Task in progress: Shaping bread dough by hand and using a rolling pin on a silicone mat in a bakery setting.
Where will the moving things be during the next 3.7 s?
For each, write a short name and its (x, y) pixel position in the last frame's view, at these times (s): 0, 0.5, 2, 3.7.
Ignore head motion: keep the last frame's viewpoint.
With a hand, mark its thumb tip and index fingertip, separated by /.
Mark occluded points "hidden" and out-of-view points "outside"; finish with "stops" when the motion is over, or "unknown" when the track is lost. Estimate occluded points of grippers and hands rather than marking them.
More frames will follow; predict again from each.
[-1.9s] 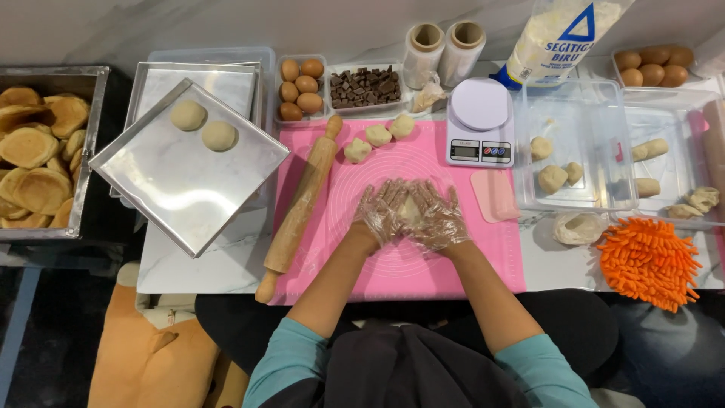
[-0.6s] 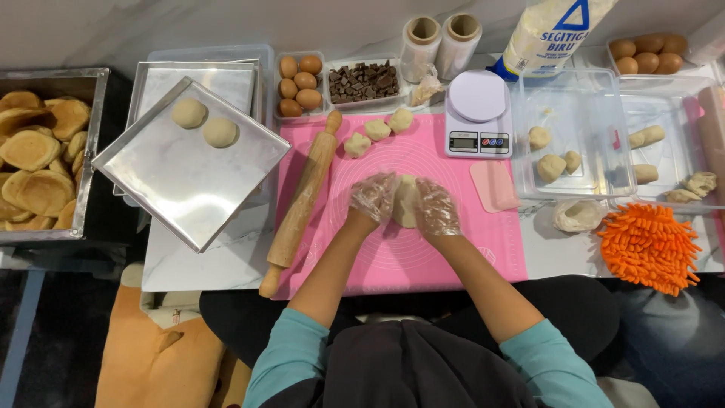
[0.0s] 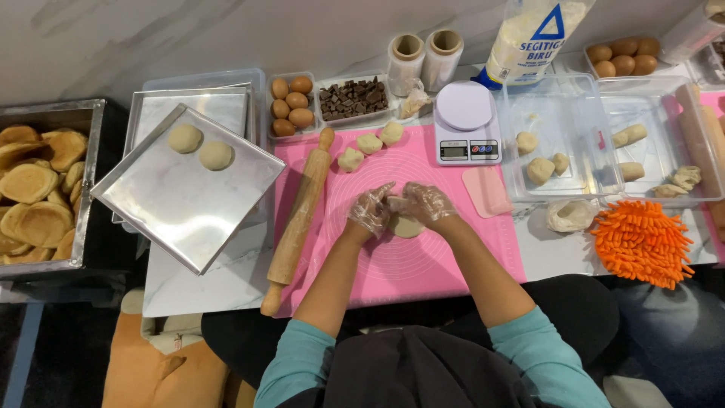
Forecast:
pale bread dough piece: (407, 222) (410, 202) (402, 231) (406, 210)
left hand: (388, 214)/(397, 193) (389, 207)/(394, 196) (383, 220)/(388, 198) (373, 215)/(379, 208)
right hand: (403, 210)/(403, 200) (422, 205)/(418, 198) (398, 218)/(401, 203) (409, 236)/(436, 191)

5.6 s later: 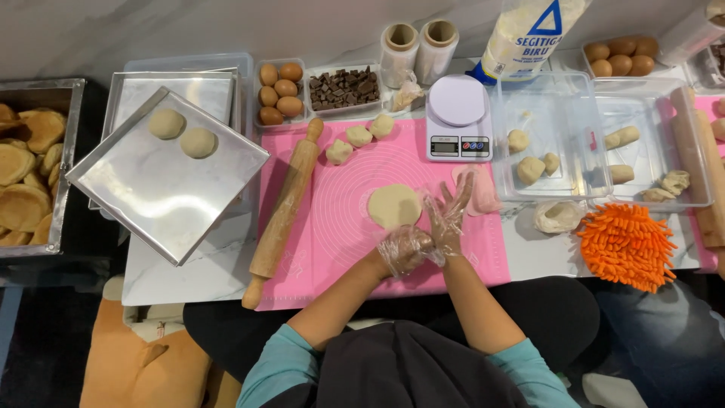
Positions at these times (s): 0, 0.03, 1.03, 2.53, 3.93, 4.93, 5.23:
dark chocolate chunk: hidden hidden hidden (392, 181) (397, 207) hidden hidden
left hand: (429, 255)/(430, 257) (432, 256)/(432, 257) (344, 85)/(348, 75) (395, 163)/(391, 160) (388, 201)/(381, 196) (362, 195)/(383, 213) (364, 201)/(375, 202)
right hand: (433, 200)/(468, 171) (433, 197)/(470, 171) (420, 196)/(417, 185) (436, 185)/(428, 181) (413, 201)/(423, 181) (387, 224)/(399, 214) (407, 210)/(416, 201)

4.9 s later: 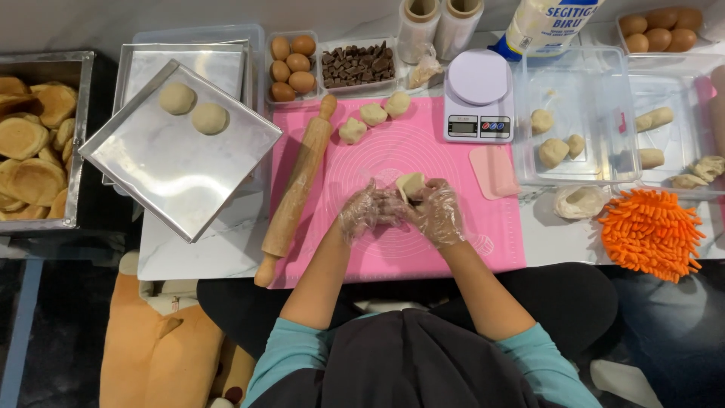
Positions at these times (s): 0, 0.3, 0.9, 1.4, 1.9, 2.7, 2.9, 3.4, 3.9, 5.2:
pale bread dough piece: (410, 187) (415, 191) (401, 180) (402, 187) (407, 188) (411, 200) (413, 203) (412, 204) (411, 204) (404, 193)
left hand: (377, 177)/(397, 196) (379, 183)/(390, 185) (381, 172)/(407, 165) (388, 172)/(412, 167) (398, 170)/(423, 163) (408, 177)/(431, 180) (403, 173)/(418, 187) (394, 172)/(433, 180) (404, 177)/(430, 172) (397, 186)/(415, 176)
right hand: (402, 207)/(414, 197) (423, 193)/(432, 184) (406, 197)/(412, 190) (412, 196)/(416, 191) (414, 203)/(414, 185) (414, 199)/(416, 189) (410, 198)/(412, 177) (407, 195)/(406, 186) (415, 193)/(412, 183) (412, 195)/(424, 200)

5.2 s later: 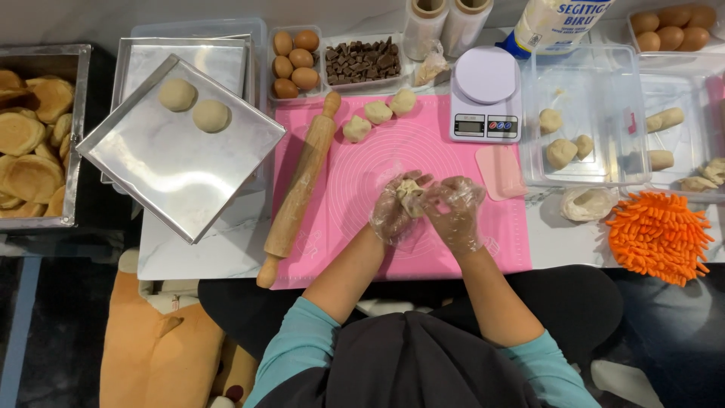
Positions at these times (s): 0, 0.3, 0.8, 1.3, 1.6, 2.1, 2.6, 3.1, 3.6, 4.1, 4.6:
left hand: (403, 187)/(421, 177) (410, 189)/(429, 180) (411, 180)/(423, 184) (407, 177)/(417, 173) (416, 181)/(415, 180) (404, 176)/(416, 176) (405, 180)/(415, 181) (411, 181)/(429, 178) (408, 179)/(423, 180) (402, 175)/(417, 183) (416, 181)/(416, 191)
right hand: (417, 197)/(430, 201) (410, 201)/(421, 201) (430, 198)/(437, 191) (440, 180)/(439, 178) (425, 196)/(425, 193) (410, 202)/(422, 201) (429, 189)/(435, 181) (424, 192)/(429, 193) (424, 201)/(427, 198) (418, 201)/(424, 200) (417, 201)/(418, 195)

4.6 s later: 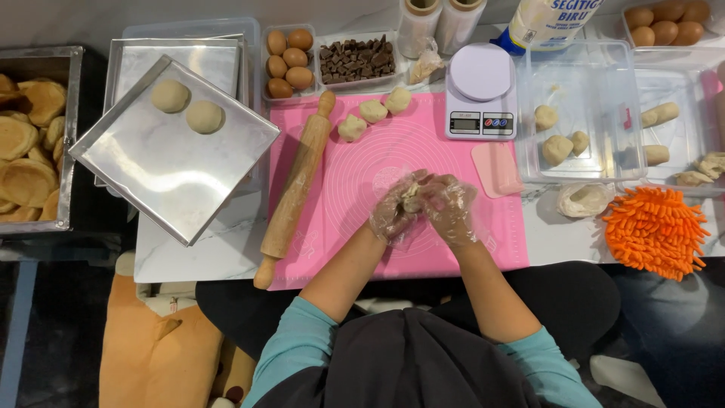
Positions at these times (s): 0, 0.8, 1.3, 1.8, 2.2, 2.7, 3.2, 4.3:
left hand: (412, 180)/(411, 190) (411, 181)/(427, 163) (412, 195)/(420, 159) (408, 180)/(429, 155) (408, 190)/(425, 159) (405, 179)/(426, 158) (414, 196)/(424, 159) (351, 179)/(399, 170)
right hand: (413, 200)/(415, 194) (414, 200)/(413, 192) (423, 197)/(422, 189) (415, 200)/(419, 193) (428, 200)/(426, 193) (413, 203)/(418, 197) (426, 201)/(425, 196) (432, 187)/(434, 170)

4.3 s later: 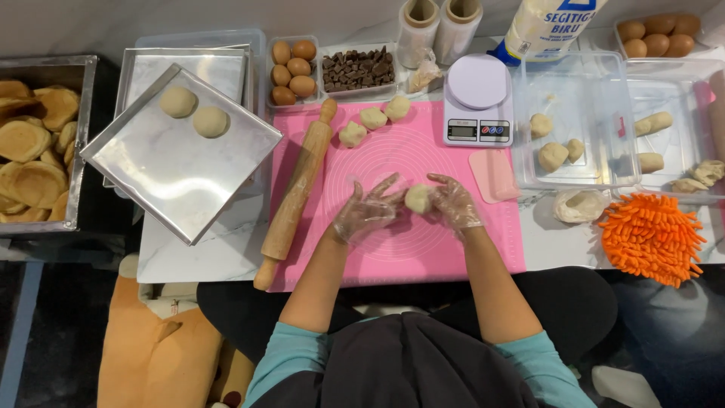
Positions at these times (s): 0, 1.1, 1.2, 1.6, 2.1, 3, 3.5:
left hand: (350, 180)/(397, 172) (404, 220)/(418, 189) (408, 223)/(421, 191) (409, 210)/(408, 177) (393, 210)/(395, 182) (398, 193)/(404, 177) (411, 223)/(407, 185)
right hand: (430, 190)/(432, 174) (414, 219)/(431, 186) (408, 226)/(426, 191) (403, 211)/(419, 178) (399, 211)/(420, 173) (413, 210)/(421, 182) (408, 211)/(426, 181)

